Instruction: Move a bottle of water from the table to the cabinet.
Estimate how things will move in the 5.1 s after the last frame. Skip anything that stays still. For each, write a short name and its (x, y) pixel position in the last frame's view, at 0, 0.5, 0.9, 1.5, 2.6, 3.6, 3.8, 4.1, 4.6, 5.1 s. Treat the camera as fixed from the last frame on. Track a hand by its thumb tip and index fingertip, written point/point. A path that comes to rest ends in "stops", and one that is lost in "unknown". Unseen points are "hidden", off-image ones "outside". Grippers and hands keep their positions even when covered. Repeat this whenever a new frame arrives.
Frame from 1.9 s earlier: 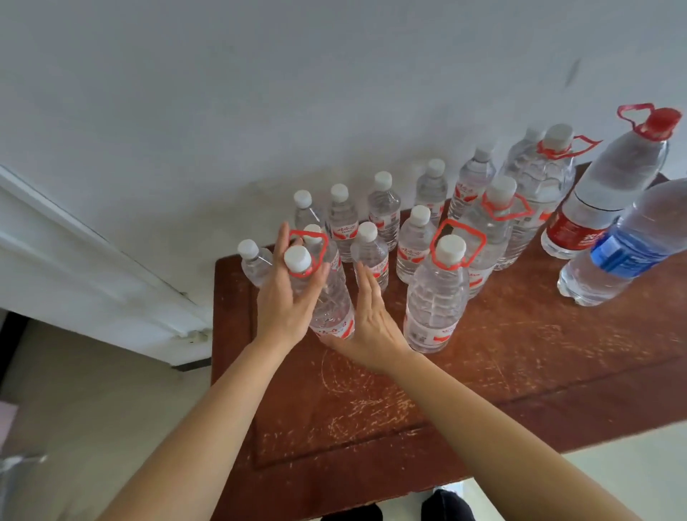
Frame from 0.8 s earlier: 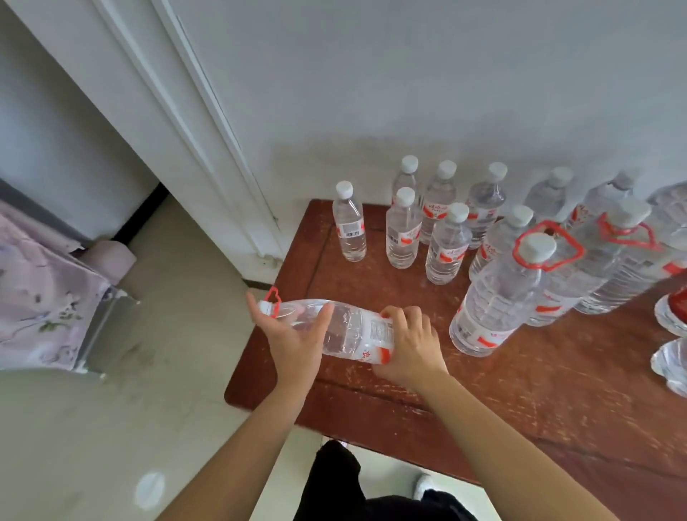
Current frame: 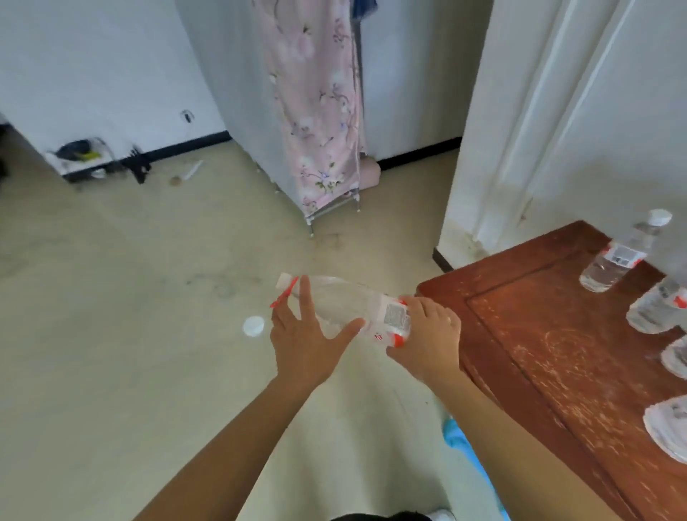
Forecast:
clear water bottle with white cap and red handle: (360, 310) outside outside outside outside outside outside outside outside outside
left hand: (360, 318)/(302, 277) outside outside outside outside outside outside outside outside outside
right hand: (387, 347)/(398, 304) (48, 417)/(30, 369) outside outside outside outside outside outside outside outside

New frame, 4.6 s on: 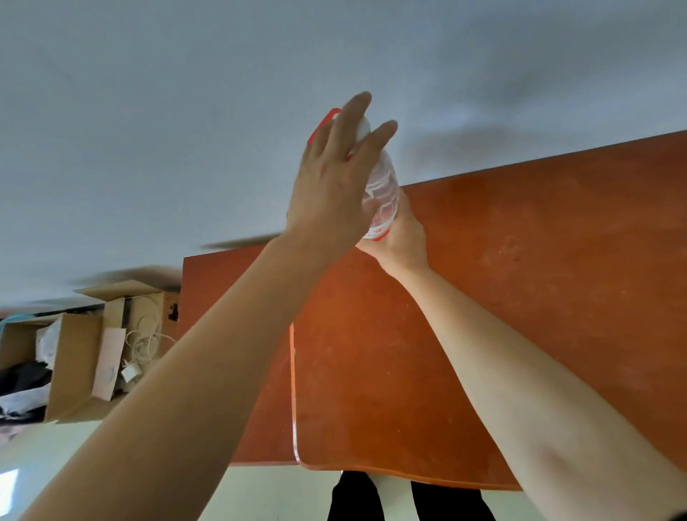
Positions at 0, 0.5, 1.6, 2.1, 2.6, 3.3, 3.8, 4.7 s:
clear water bottle with white cap and red handle: (372, 183) (354, 201) hidden hidden hidden hidden hidden hidden
left hand: (365, 200)/(377, 131) (359, 150)/(344, 69) unknown
right hand: (349, 238)/(382, 194) (443, 206)/(466, 155) unknown

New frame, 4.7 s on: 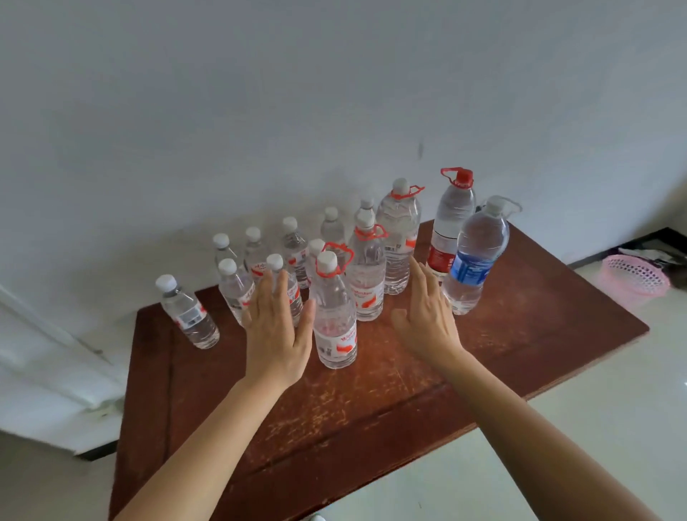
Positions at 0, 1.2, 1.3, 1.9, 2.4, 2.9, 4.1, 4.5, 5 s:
clear water bottle with white cap and red handle: (334, 315) (326, 305) (315, 307) (259, 353) (231, 319) hidden hidden hidden hidden
left hand: (310, 300)/(284, 267) (338, 263)/(323, 237) (317, 268)/(305, 249) (247, 352)/(222, 335) (221, 329)/(158, 322) unknown
right hand: (397, 310)/(413, 258) (311, 357)/(336, 304) (306, 355)/(329, 306) (274, 369)/(288, 332) (259, 323)/(262, 271) outside unknown

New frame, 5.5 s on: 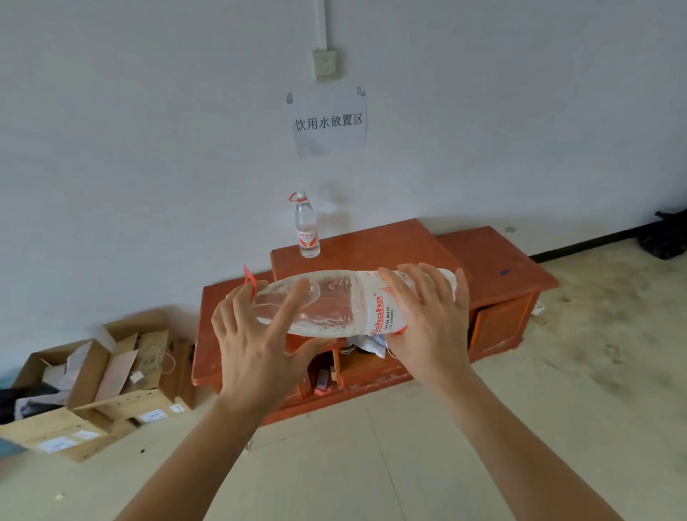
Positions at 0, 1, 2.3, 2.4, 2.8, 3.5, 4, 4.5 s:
clear water bottle with white cap and red handle: (349, 304) (348, 185) (343, 197) (343, 197) (343, 197) hidden hidden hidden
left hand: (324, 331)/(297, 278) (341, 188)/(308, 171) (333, 192)/(330, 190) (319, 184)/(314, 185) (202, 135)/(174, 124) unknown
right hand: (375, 325)/(389, 269) (363, 209)/(369, 189) (351, 200)/(352, 202) (347, 181)/(348, 182) (249, 129)/(244, 114) outside unknown

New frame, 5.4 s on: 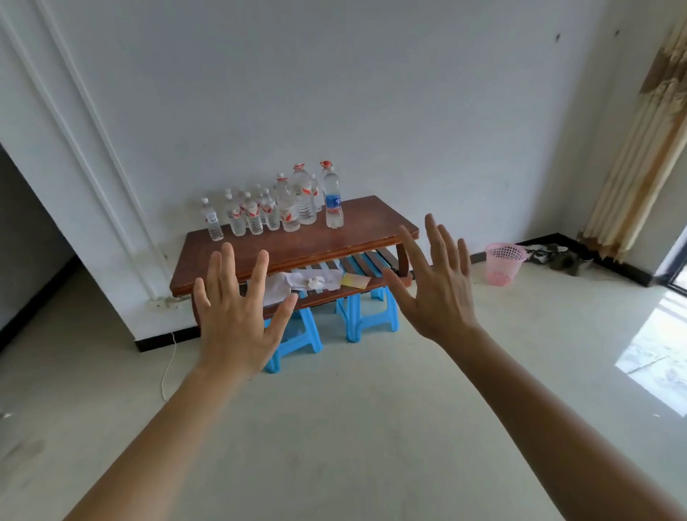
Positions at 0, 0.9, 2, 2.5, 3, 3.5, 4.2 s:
Aquafina water bottle with blue label: (333, 200) (333, 200) (333, 200) (308, 213) (308, 235) (324, 235) (294, 256)
left hand: (288, 293)/(258, 254) (320, 179)/(307, 165) (340, 176)/(337, 167) (302, 196)/(292, 192) (301, 223)/(284, 231) (325, 232)/(315, 222) (294, 251)/(279, 244)
right hand: (387, 270)/(403, 229) (358, 178)/(368, 166) (335, 201)/(345, 195) (313, 215)/(316, 208) (317, 228)/(314, 220) (334, 226)/(332, 218) (303, 245)/(290, 237)

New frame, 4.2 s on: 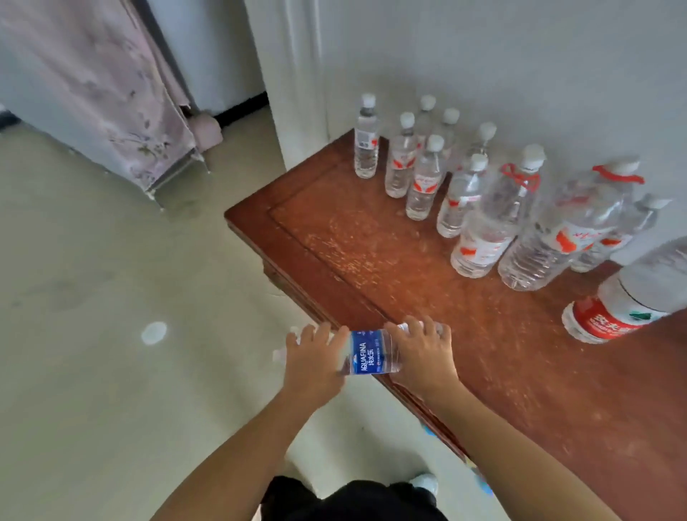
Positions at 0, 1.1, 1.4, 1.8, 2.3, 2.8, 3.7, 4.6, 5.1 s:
Aquafina water bottle with blue label: (360, 352) outside outside outside outside hidden hidden hidden hidden
left hand: (349, 362)/(344, 320) outside outside outside outside unknown
right hand: (380, 364)/(385, 321) outside outside outside outside unknown

